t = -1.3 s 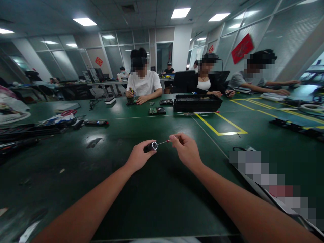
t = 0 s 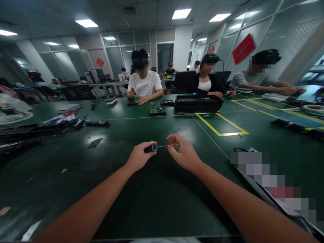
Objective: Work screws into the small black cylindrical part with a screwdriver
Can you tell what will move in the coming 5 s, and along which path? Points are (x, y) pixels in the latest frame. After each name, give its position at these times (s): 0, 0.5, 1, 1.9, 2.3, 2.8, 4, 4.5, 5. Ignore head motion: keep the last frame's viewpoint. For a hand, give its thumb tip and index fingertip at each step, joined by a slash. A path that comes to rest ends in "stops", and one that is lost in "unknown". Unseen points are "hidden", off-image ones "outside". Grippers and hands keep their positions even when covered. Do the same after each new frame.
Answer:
right hand: (168, 145)/(166, 140) (170, 141)/(167, 138) (170, 139)/(168, 138) (177, 132)/(174, 138) (175, 134)/(173, 138) (168, 139)/(176, 150) (172, 138)/(167, 138) (180, 131)/(176, 136) (171, 136)/(172, 142)

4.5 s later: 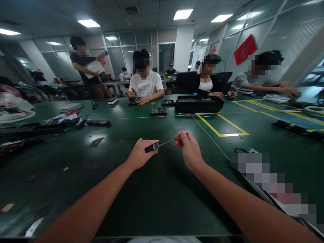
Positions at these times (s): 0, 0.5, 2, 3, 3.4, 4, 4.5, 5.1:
small red-handled screwdriver: (172, 140) (169, 142) (167, 146) (169, 146) (168, 144) (167, 143) (167, 143) (170, 142)
right hand: (181, 131)/(177, 136) (172, 136)/(172, 141) (169, 141)/(165, 144) (171, 139)/(169, 134) (172, 137)/(171, 134) (171, 141)/(170, 139) (171, 141)/(171, 140) (177, 133)/(175, 137)

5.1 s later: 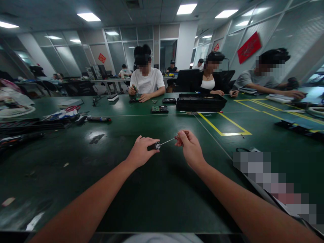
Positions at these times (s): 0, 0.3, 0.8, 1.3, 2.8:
black cylindrical part with silver rim: (153, 146) (154, 148) (154, 148) (151, 141) (162, 154)
small round metal insert: (158, 146) (158, 147) (167, 154) (167, 154) (173, 157)
left hand: (157, 150)/(160, 140) (158, 152)/(161, 142) (159, 152)/(161, 143) (155, 145)/(156, 135) (166, 160)/(167, 153)
right hand: (180, 131)/(177, 135) (176, 135)/(174, 138) (173, 137)/(172, 139) stops

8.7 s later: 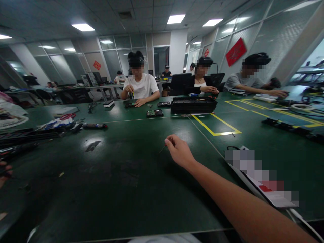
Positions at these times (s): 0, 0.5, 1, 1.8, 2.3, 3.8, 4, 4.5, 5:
black cylindrical part with silver rim: hidden hidden (46, 151) (151, 149) stops
right hand: (166, 140)/(166, 143) (166, 140)/(165, 143) (166, 140)/(164, 141) (170, 137)/(168, 136) (168, 138)/(167, 140) (167, 140)/(163, 139) (165, 145)/(161, 140) (164, 145)/(161, 138) (171, 134)/(169, 139)

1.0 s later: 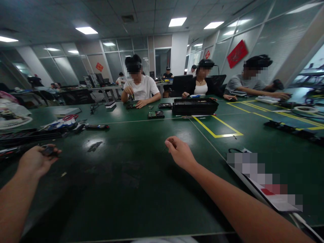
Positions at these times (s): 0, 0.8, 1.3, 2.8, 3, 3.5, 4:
black cylindrical part with silver rim: (49, 151) (152, 150) stops
left hand: (48, 150)/(51, 147) (155, 154)/(155, 148) (154, 154)/(155, 147) stops
right hand: (167, 142)/(165, 143) (171, 139)/(169, 138) (169, 140)/(168, 141) (168, 141)/(164, 140) (166, 146)/(162, 141) (164, 147)/(162, 140) (172, 136)/(170, 140)

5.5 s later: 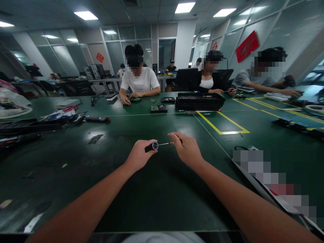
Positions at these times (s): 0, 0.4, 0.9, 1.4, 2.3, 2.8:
small red-handled screwdriver: (169, 143) (168, 144) (165, 144) (172, 138) (175, 130) (175, 131)
small round metal insert: hidden hidden hidden (156, 144) (170, 151) (170, 152)
left hand: (156, 150)/(158, 141) (155, 150)/(158, 141) (155, 150)/(157, 141) (155, 148)/(158, 139) (161, 146)/(159, 140) (172, 154)/(170, 151)
right hand: (172, 135)/(168, 136) (171, 137)/(167, 137) (168, 140)/(166, 139) (180, 128)/(175, 134) (178, 130)/(176, 127) (178, 131)/(175, 128)

